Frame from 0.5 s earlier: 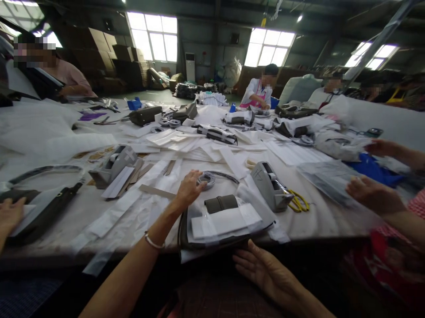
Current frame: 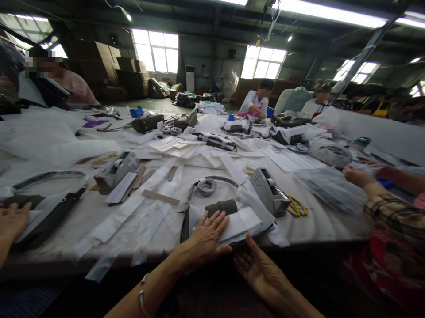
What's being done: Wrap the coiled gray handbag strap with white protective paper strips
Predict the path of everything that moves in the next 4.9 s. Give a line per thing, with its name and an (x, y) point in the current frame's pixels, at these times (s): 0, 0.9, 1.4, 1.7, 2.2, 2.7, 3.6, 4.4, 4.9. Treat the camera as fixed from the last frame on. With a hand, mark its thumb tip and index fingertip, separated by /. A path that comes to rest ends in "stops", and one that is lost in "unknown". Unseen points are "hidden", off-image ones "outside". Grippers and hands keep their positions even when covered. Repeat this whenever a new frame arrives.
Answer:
olive handbag with coiled gray strap: (224, 221) (218, 227) (211, 212) (211, 212) (211, 212) (211, 212) (211, 212) (211, 212) (223, 222)
olive handbag with white protective wrapping: (216, 141) (216, 141) (216, 141) (216, 141) (214, 141) (201, 139) stops
left hand: (232, 250)/(230, 218) (200, 179)/(199, 178) (193, 176)/(193, 178) (194, 178)/(193, 179) (193, 181)/(192, 179) (192, 179)/(193, 178) (193, 179)/(194, 179) (192, 178)/(194, 179) (202, 177)/(198, 180)
right hand: (247, 235)/(238, 237) (251, 246)/(242, 256) (262, 148)/(261, 149) (249, 147)/(253, 145) (227, 147)/(229, 144) (226, 148)/(227, 147) (237, 161)/(238, 158) (237, 159)/(238, 158) (247, 234)/(238, 242)

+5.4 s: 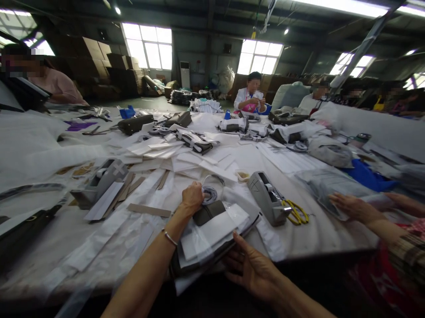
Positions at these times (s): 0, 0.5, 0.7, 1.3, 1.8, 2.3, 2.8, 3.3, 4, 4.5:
olive handbag with coiled gray strap: (214, 228) (220, 224) (248, 178) (253, 155) (247, 152) (236, 151) stops
olive handbag with white protective wrapping: (194, 140) (194, 140) (194, 140) (194, 140) (194, 140) (190, 141) (189, 139) (201, 107) (245, 136) (247, 151)
left hand: (201, 193)/(200, 190) (203, 175)/(203, 172) (226, 125)/(223, 121) (202, 195)/(202, 186) (204, 194)/(203, 186) (210, 197)/(206, 191) (205, 194)/(207, 195) (205, 194)/(204, 190) (199, 192)/(203, 186) (199, 191)/(203, 186)
right hand: (236, 232)/(228, 241) (247, 228)/(237, 230) (270, 185)/(266, 187) (257, 160)/(258, 164) (231, 148)/(233, 152) (186, 143)/(188, 135) (184, 143)/(186, 134) (197, 101)/(199, 96) (256, 144)/(247, 136) (261, 156)/(251, 149)

